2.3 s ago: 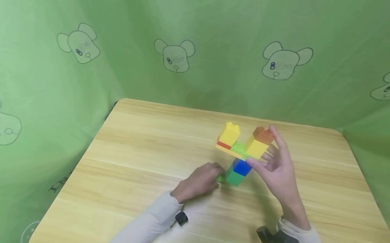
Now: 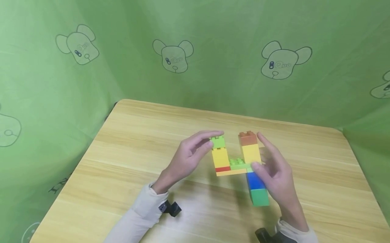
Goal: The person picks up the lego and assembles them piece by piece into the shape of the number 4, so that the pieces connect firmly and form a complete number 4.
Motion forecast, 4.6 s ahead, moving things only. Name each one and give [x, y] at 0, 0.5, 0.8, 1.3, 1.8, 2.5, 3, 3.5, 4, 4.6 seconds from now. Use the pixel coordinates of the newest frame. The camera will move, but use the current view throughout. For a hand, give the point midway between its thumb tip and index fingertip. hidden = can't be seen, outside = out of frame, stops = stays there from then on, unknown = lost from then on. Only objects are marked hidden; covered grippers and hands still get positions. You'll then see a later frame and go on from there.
multicolored lego number 4 assembly: [243, 167] [245, 167] [245, 166] [243, 167] [243, 168] [242, 168] [242, 168] [239, 165] [238, 161] [235, 157]
light green lego brick: [218, 142] [220, 142] [220, 142] [219, 142] [220, 143] [219, 143] [219, 143] [220, 139] [222, 134] [221, 130]
left hand: [226, 139] [233, 159] [235, 159] [234, 155] [233, 156] [231, 156] [231, 156] [227, 148] [230, 148] [227, 144]

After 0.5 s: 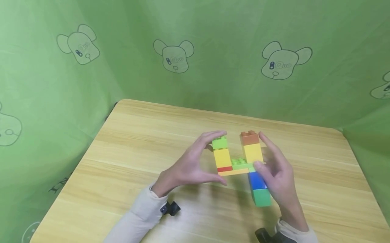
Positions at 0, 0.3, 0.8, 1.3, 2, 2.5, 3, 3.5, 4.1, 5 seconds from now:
multicolored lego number 4 assembly: [245, 167] [245, 166] [244, 167] [243, 168] [242, 168] [242, 168] [239, 165] [238, 161] [236, 157] [225, 158]
light green lego brick: [220, 142] [220, 142] [219, 142] [220, 143] [219, 143] [219, 143] [221, 139] [222, 134] [221, 130] [214, 135]
left hand: [234, 159] [235, 159] [234, 155] [233, 156] [231, 156] [231, 156] [228, 148] [230, 148] [228, 144] [222, 150]
right hand: [267, 148] [266, 148] [264, 149] [264, 151] [263, 150] [263, 150] [263, 150] [264, 148] [263, 149] [244, 150]

